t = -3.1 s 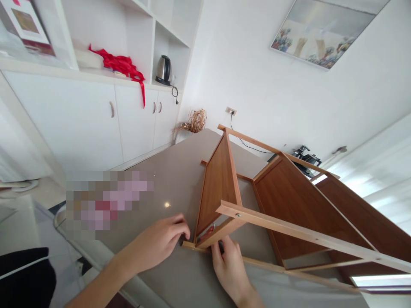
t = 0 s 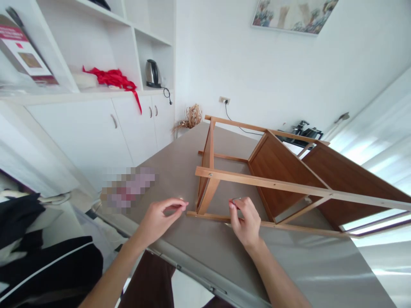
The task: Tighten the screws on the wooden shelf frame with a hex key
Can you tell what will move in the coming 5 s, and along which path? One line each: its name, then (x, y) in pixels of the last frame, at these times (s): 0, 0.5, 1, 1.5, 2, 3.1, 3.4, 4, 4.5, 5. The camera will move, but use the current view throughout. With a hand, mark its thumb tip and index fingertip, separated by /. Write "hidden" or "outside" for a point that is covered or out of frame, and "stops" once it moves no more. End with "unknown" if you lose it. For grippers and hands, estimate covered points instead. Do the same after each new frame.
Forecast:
small metal hex key: (234, 202) (208, 225) (214, 223) (211, 224) (210, 225) (201, 224) stops
small metal screw: (182, 200) hidden hidden hidden hidden (197, 218) stops
left hand: (184, 207)/(185, 206) (193, 227)/(197, 227) (195, 223)/(200, 223) (194, 224)/(201, 225) (192, 218)/(194, 211) (196, 218)/(197, 214) (196, 218)/(198, 214) (193, 217)/(197, 214) (191, 217)/(194, 213) (191, 217)/(193, 213)
right hand: (231, 205)/(228, 204) (209, 228)/(212, 235) (215, 225)/(217, 234) (212, 227)/(217, 236) (212, 227)/(217, 237) (208, 228)/(204, 229) (207, 228)/(203, 228) stops

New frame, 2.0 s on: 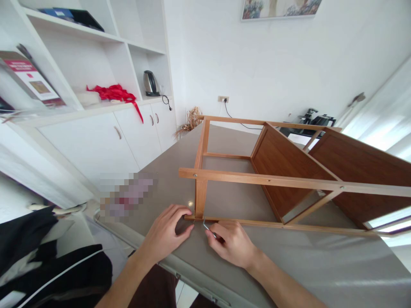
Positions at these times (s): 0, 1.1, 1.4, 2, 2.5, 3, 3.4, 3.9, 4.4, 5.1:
small metal hex key: (208, 229) (199, 229) stops
right hand: (210, 232)/(216, 243) (207, 233)/(203, 234) stops

